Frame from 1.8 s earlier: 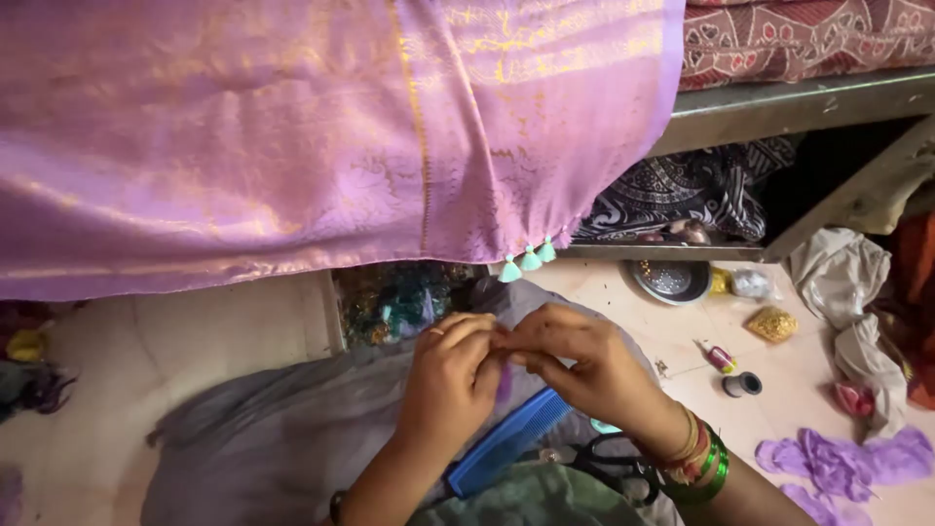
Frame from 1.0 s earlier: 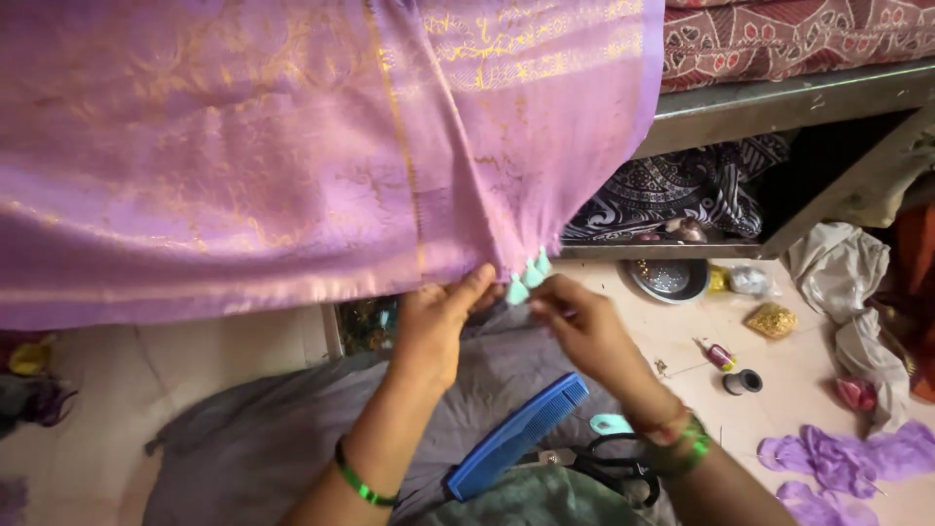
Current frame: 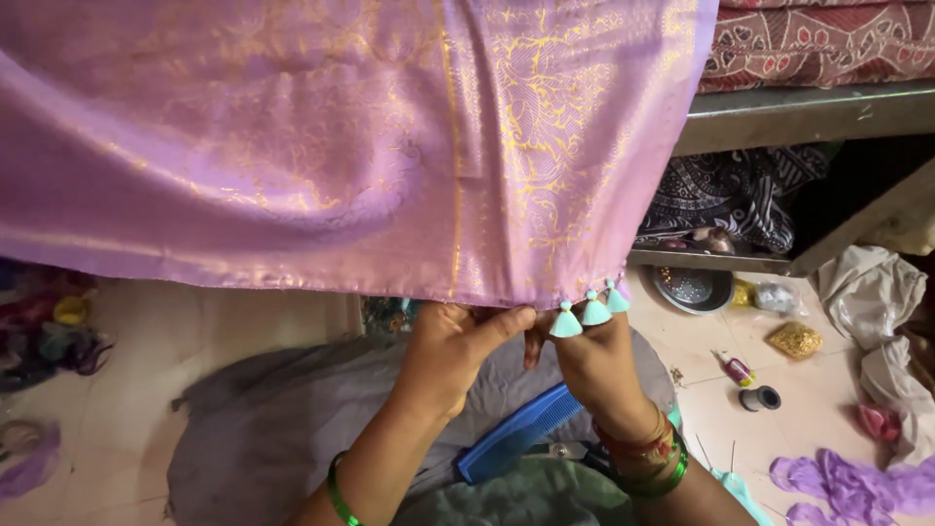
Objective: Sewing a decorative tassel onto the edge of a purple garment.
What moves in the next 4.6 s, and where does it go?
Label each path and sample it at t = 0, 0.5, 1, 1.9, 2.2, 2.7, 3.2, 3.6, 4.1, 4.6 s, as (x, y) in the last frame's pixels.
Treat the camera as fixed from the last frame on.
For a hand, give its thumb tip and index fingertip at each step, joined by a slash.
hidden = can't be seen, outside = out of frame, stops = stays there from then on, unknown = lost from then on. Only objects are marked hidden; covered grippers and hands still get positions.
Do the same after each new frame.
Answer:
purple saree with gold pattern: (365, 150) (347, 125) (328, 126) (335, 143) (331, 141) (339, 139) (344, 137) (350, 185) (358, 198) (342, 158)
purple thread tassel: (590, 310) (705, 278) (526, 330) (520, 324) (592, 223) (612, 271) (514, 309) (501, 314) (489, 306) (501, 316)
blue comb: (519, 434) (519, 434) (519, 434) (519, 434) (519, 434) (519, 434) (519, 434) (519, 434) (515, 432) (609, 344)
sewing needle: hidden hidden hidden (569, 257) (709, 128) hidden hidden hidden hidden hidden
left hand: (528, 316)/(529, 304) (535, 293)/(543, 306) (525, 278)/(542, 292) (522, 279)/(539, 277) (509, 271)/(528, 273) (514, 303)/(512, 290) (511, 304)/(525, 301) (505, 280)/(503, 265) (509, 268)/(513, 244) (515, 273)/(518, 281)
right hand: (538, 317)/(538, 302) (609, 306)/(621, 301) (551, 290)/(551, 282) (592, 237)/(597, 234) (772, 88)/(797, 99) (814, 161)/(808, 182) (561, 304)/(547, 282) (522, 279)/(521, 251) (522, 438)/(509, 419) (593, 353)/(556, 349)

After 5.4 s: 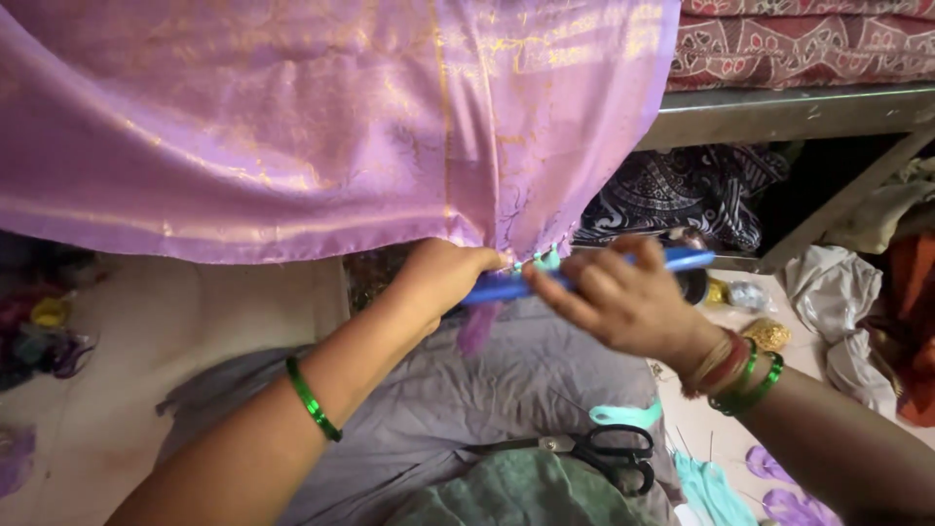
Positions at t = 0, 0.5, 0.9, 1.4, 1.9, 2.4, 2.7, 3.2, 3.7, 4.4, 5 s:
purple saree with gold pattern: (343, 129) (352, 122) (343, 132) (346, 116) (348, 125) (338, 128) (356, 137) (352, 150) (359, 140) (362, 155) (364, 152)
purple thread tassel: (478, 324) (501, 296) (514, 330) (526, 321) (539, 311) (531, 321) (526, 328) (511, 305) (498, 285) (496, 289) (495, 293)
blue comb: (584, 275) (495, 422) stops
left hand: (504, 261)/(498, 268) (503, 285)/(513, 293) (498, 290)/(498, 276) (507, 294)/(503, 288) (521, 286)/(531, 288) (519, 284)/(520, 283) (535, 290)/(544, 298) (521, 277)/(533, 283) (481, 269)/(494, 272) (508, 291)/(520, 291) (486, 271)/(497, 277)
right hand: (563, 295)/(530, 271) (546, 357)/(532, 333) (512, 272)/(508, 261) (515, 264)/(510, 242) (562, 289)/(563, 280) (548, 68)/(577, 89) (538, 342)/(535, 333) (575, 321)/(572, 324) (707, 290)/(704, 294) (518, 358)/(495, 291) (584, 353)/(570, 320)

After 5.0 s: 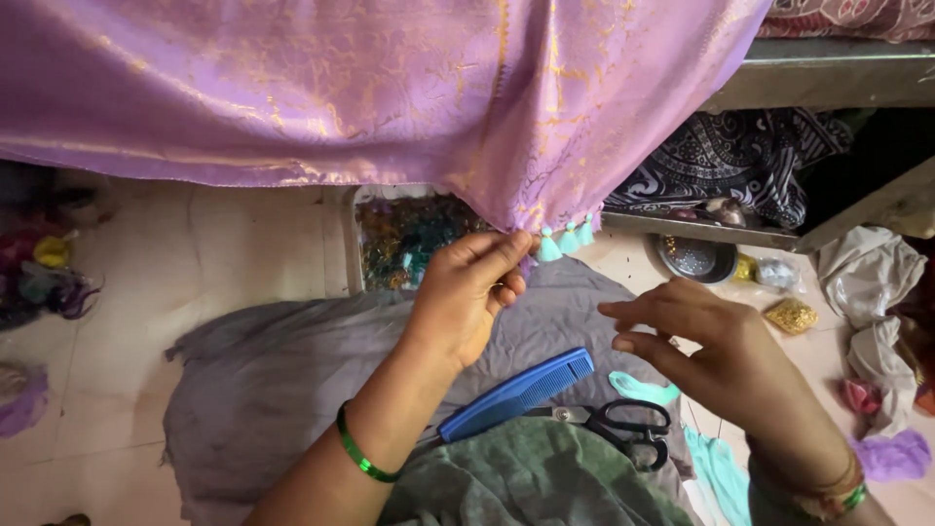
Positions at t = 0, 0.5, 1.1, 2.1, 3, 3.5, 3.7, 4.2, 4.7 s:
purple saree with gold pattern: (387, 95) (371, 84) (371, 77) (369, 100) (382, 91) (372, 98) (374, 110) (369, 110) (367, 99)
purple thread tassel: (526, 266) (502, 301) hidden (483, 273) (505, 272) (515, 272) (540, 241) (530, 268) (523, 270)
left hand: (518, 241)/(530, 247) (528, 269)/(524, 278) (519, 254)/(516, 243) (517, 257)/(509, 247) (525, 264)/(520, 254) (530, 234)/(528, 230) (532, 239)/(530, 230) (465, 183)/(479, 204) (521, 257)/(511, 248)
right hand: (625, 341)/(613, 303) (541, 246)/(521, 234) (520, 226)/(511, 221) (509, 233)/(491, 226) (572, 265)/(530, 253) (544, 219)/(548, 207) (556, 227)/(554, 228) (544, 234)/(544, 238) (538, 238)/(535, 242)

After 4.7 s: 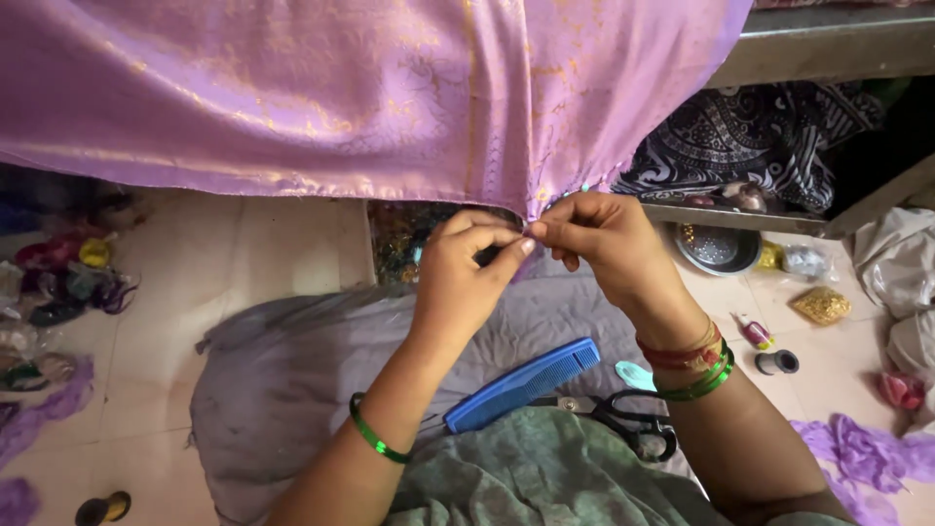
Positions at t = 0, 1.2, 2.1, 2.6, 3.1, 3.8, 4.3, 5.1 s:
purple saree with gold pattern: (373, 99) (384, 65) (383, 79) (384, 77) (395, 84) (386, 82) stops
purple thread tassel: (529, 260) (538, 263) (540, 275) (546, 268) (546, 256) (545, 252) hidden hidden
left hand: (526, 246)/(516, 239) (528, 245)/(528, 245) (532, 264)/(532, 260) (537, 265)/(535, 263) (552, 282)/(549, 271) (557, 287)/(552, 275) (556, 268)/(556, 249) (528, 259)/(529, 258)
right hand: (542, 228)/(541, 232) (557, 238)/(548, 203) (566, 244)/(562, 231) (567, 262)/(562, 245) (582, 218)/(590, 202) (587, 244)/(576, 224) (591, 281)/(589, 272) (544, 252)/(523, 205)

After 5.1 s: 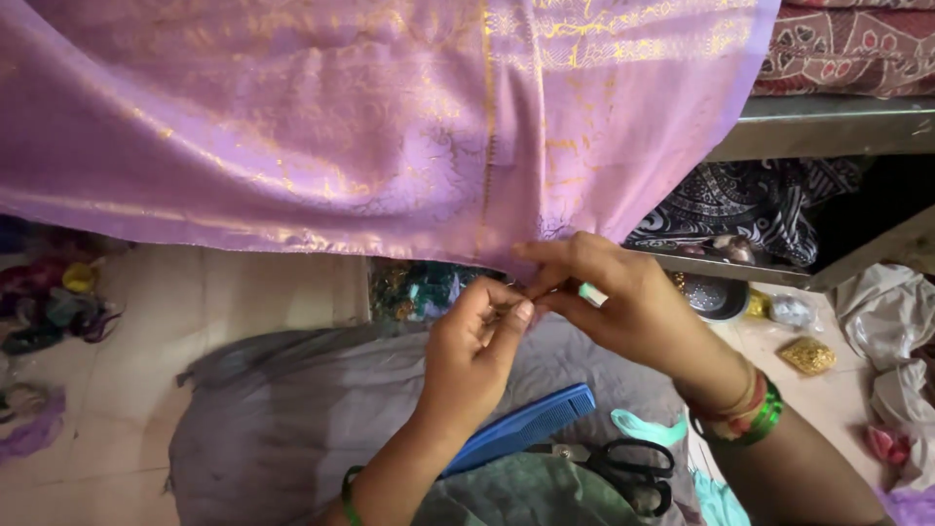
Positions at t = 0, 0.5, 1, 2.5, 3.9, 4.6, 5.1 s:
purple saree with gold pattern: (387, 129) (396, 134) (390, 140) (390, 144) (394, 145) stops
purple thread tassel: hidden hidden (535, 307) (534, 307) hidden (526, 309) (534, 328)
left hand: (526, 309)/(526, 307) (532, 312)/(526, 308) (534, 322)/(529, 317) (560, 345)/(553, 331) (530, 306)/(514, 281) (534, 285)/(543, 290) (533, 279)/(545, 290)
right hand: (543, 305)/(524, 258) (549, 299)/(535, 280) (558, 310)/(556, 295) (569, 302)/(571, 277) (541, 279)/(542, 242) (601, 324)/(575, 306) (544, 357)/(529, 339)

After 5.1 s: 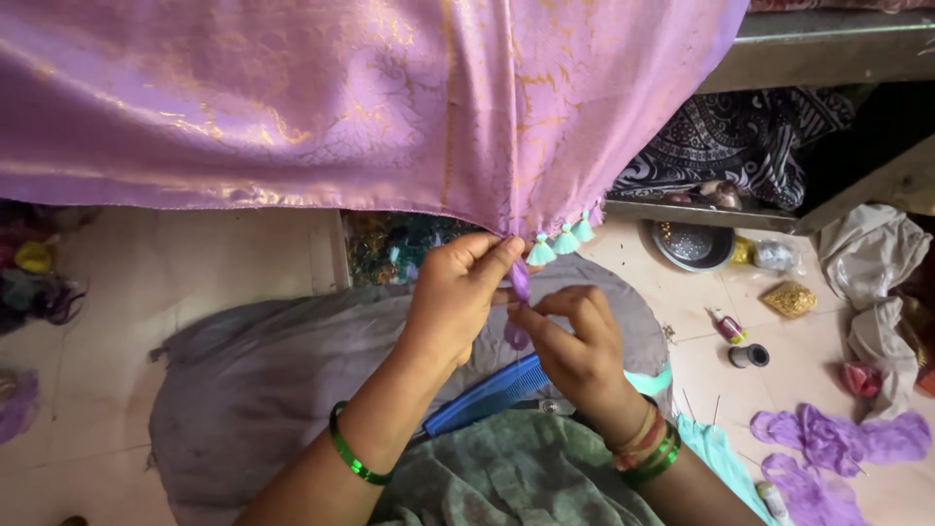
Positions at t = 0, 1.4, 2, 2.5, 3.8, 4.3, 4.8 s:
purple saree with gold pattern: (362, 105) (365, 118) (359, 122) (332, 55) (381, 86) (377, 75) (359, 57)
purple thread tassel: (519, 292) (513, 289) (522, 301) (512, 284) (518, 320) (507, 318) (469, 221)
left hand: (517, 242)/(530, 253) (508, 237)/(525, 245) (505, 244)/(524, 251) (512, 253)/(524, 258) (528, 280)/(515, 254) (512, 270)/(519, 268) (364, 313)/(359, 292)
right hand: (530, 322)/(514, 305) (533, 328)/(537, 316) (559, 338)/(559, 335) (574, 311)/(574, 253) (537, 272)/(529, 259) (734, 162)/(719, 164) outside

